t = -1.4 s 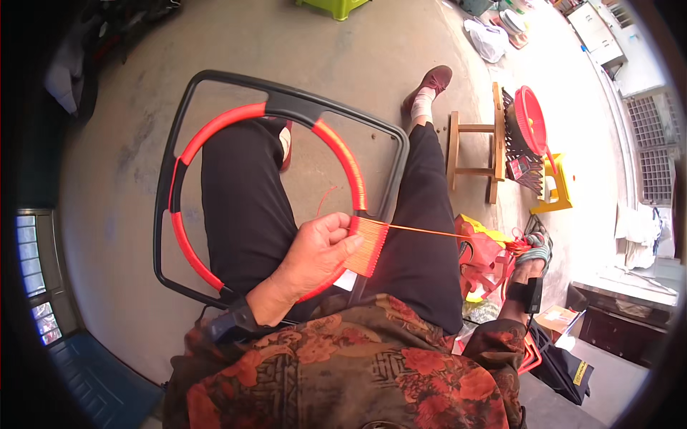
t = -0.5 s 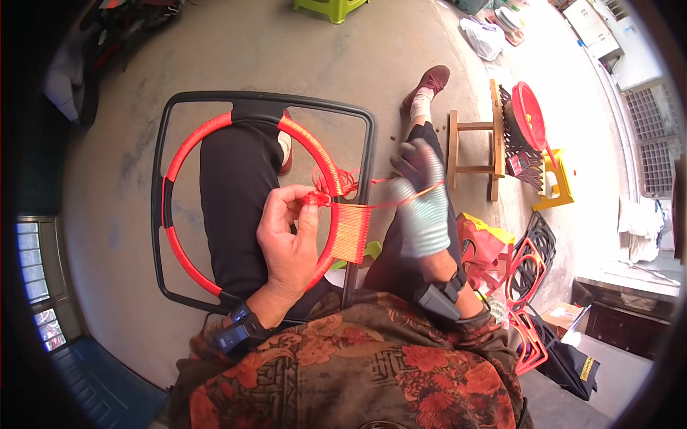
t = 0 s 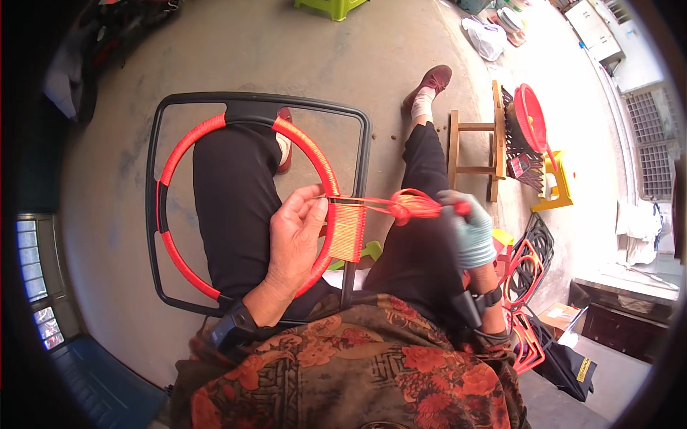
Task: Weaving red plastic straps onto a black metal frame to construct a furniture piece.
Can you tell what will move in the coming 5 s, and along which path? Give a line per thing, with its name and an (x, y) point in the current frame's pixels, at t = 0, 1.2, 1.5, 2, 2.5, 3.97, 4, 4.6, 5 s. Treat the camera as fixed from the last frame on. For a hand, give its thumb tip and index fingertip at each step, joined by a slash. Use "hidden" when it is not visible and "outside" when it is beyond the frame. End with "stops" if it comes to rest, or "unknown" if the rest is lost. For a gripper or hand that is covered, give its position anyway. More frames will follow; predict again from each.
bundle of red plastic strap: (423, 206) (406, 232) (450, 239) (471, 247) (488, 222) (348, 194) (348, 194) (324, 184) (303, 176)
left hand: (323, 199)/(327, 191) (346, 215)/(356, 210) (343, 209)/(342, 194) (343, 211)/(348, 199) (333, 202)/(350, 200) (335, 200)/(349, 187) (336, 201)/(349, 187) (336, 205)/(347, 193) (319, 197)/(322, 193)
right hand: (446, 206)/(447, 197) (431, 181)/(418, 192) (494, 190)/(485, 192) (525, 198)/(518, 205) (512, 199)/(509, 191) (378, 203)/(372, 201) (378, 201)/(372, 198) (397, 186)/(384, 184) (335, 247)/(330, 239)

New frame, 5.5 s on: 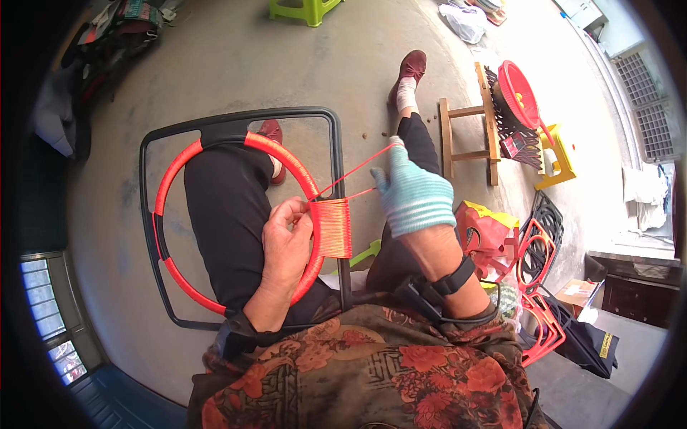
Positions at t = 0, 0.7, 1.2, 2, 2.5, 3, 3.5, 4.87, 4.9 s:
black frame with red-wrapped ring: (242, 220) (243, 220) (242, 220) (241, 221) (241, 222) (239, 220) (204, 244) (227, 226) (228, 226)
bundle of red plastic strap: hidden hidden (385, 179) (376, 213) (404, 209) (388, 187) (242, 249) (382, 222) (384, 221)
left hand: (306, 209)/(307, 208) (301, 208)/(312, 206) (306, 208)/(312, 199) (311, 211)/(313, 205) (318, 209)/(323, 205) (290, 205)/(313, 202) (185, 248)/(224, 216) (309, 210)/(319, 210) (311, 211)/(319, 210)
right hand: (380, 173)/(397, 141) (339, 235)/(338, 207) (394, 191)/(392, 184) (355, 207)/(349, 211) (385, 194)/(393, 215) (362, 183)/(363, 185) (229, 254)/(207, 230) (373, 186)/(366, 201) (379, 177)/(369, 194)

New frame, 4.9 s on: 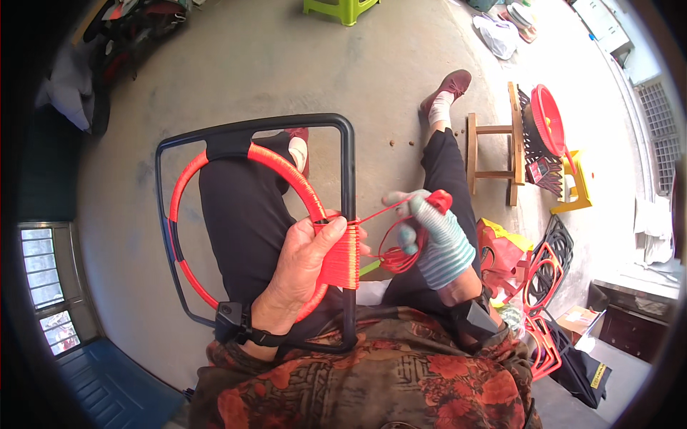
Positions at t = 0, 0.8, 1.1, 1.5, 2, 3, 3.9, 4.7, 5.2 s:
bundle of red plastic strap: (413, 238) (392, 229) (391, 231) (407, 232) (470, 232) (442, 237) (429, 261) (422, 270) (434, 245)
left hand: (345, 223)/(352, 222) (317, 218)/(329, 224) (322, 226)/(331, 233) (339, 223)/(351, 222) (312, 210)/(286, 198) (384, 259)/(386, 266) (376, 256)/(379, 248) (374, 254)/(375, 250) (362, 250)/(362, 248)
right hand: (417, 196)/(404, 211) (361, 219)/(369, 230) (362, 221)/(372, 235) (396, 196)/(387, 215) (504, 178)/(488, 182) (478, 184)/(453, 187) (407, 263)/(409, 247) (405, 265)/(397, 250) (462, 197)/(439, 194)

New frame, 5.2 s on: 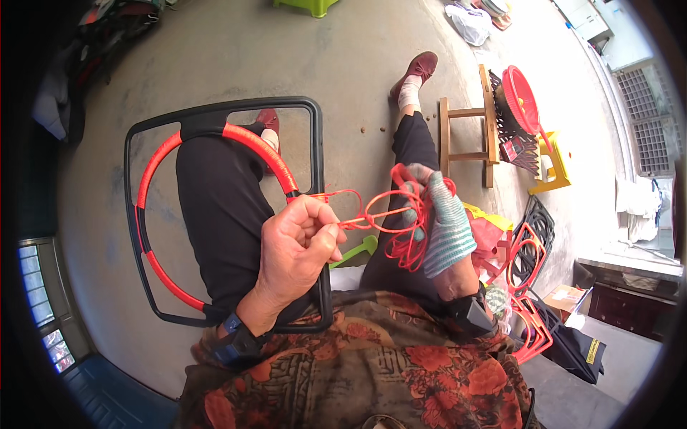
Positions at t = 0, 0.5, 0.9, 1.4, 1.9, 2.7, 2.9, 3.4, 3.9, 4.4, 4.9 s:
black frame with red-wrapped ring: (223, 217) (232, 213) (234, 210) (233, 209) (240, 217) (237, 221) (232, 222) (238, 222) (242, 222) (234, 220) (234, 215)
bundle of red plastic strap: (408, 220) (477, 225) (501, 236) (517, 253) (385, 255) (366, 183) (429, 200) (394, 137) (354, 118) (554, 217) (375, 222)
left hand: (333, 228)/(333, 226) (281, 195)/(266, 180) (283, 185)/(283, 176) (280, 184)/(289, 179) (290, 190)/(307, 186) (280, 204)/(283, 192) (289, 200)/(301, 196) (299, 208)/(302, 198) (308, 209)/(308, 197) (296, 205)/(297, 208) (297, 203)/(300, 201)
right hand: (434, 170)/(411, 170) (517, 183)/(499, 180) (540, 207)/(526, 202) (544, 243)/(534, 240) (390, 266)/(379, 234) (366, 173)/(369, 153) (436, 193)/(436, 183) (384, 102)/(371, 97) (336, 104)/(335, 115) (556, 203)/(545, 204) (355, 206)/(339, 210)

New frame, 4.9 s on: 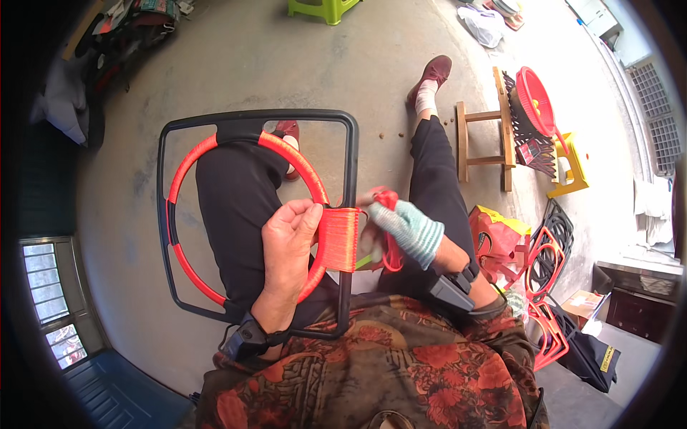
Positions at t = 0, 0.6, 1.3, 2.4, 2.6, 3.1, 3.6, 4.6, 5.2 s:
bundle of red plastic strap: (390, 227) (399, 217) (310, 192) (424, 218) (396, 182) (352, 213) (429, 192) (414, 215) (446, 185)
left hand: (314, 208)/(317, 207) (339, 223)/(347, 213) (299, 207)/(300, 186) (318, 217)/(321, 190) (319, 216)/(312, 182) (333, 224)/(328, 207) (325, 218)/(306, 185) (325, 214)/(326, 211) (328, 214)/(314, 209)
right hand: (370, 212)/(356, 215) (414, 172)/(406, 197) (339, 200)/(333, 170) (442, 214)/(435, 206) (424, 210)/(419, 199) (416, 211)/(412, 196) (477, 179)/(448, 168) (418, 180)/(404, 204) (428, 171)/(425, 172)

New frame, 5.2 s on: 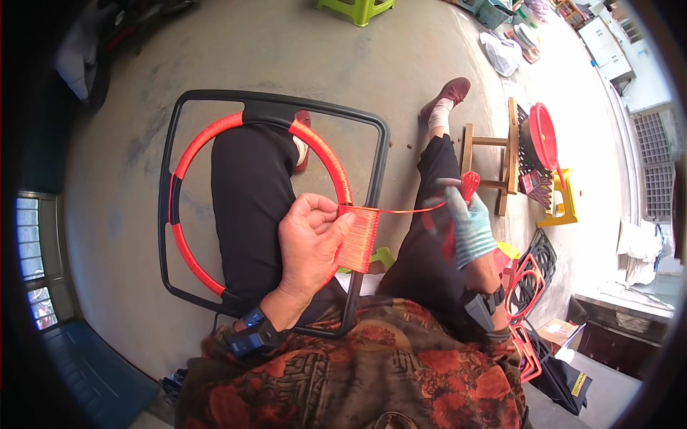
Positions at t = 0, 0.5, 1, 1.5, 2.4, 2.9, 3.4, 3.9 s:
black frame with red-wrapped ring: (268, 209) (271, 211) (273, 214) (271, 211) (269, 211) (269, 210) (291, 205) (324, 209)
bundle of red plastic strap: (462, 204) (412, 215) (332, 231) (441, 221) (419, 230) (404, 223) (405, 219) (455, 180)
left hand: (350, 216)/(336, 208) (337, 214)/(341, 207) (333, 229)/(331, 217) (342, 216)/(337, 211) (346, 216)/(343, 199) (345, 218)/(344, 207) (343, 210)/(352, 207) (367, 211)/(373, 212)
right hand: (448, 188)/(442, 188) (361, 252)/(361, 227) (353, 222)/(353, 187) (425, 206)/(424, 206) (438, 198)/(419, 212) (434, 177)/(424, 197) (403, 189)/(400, 208) (453, 189)/(458, 185)

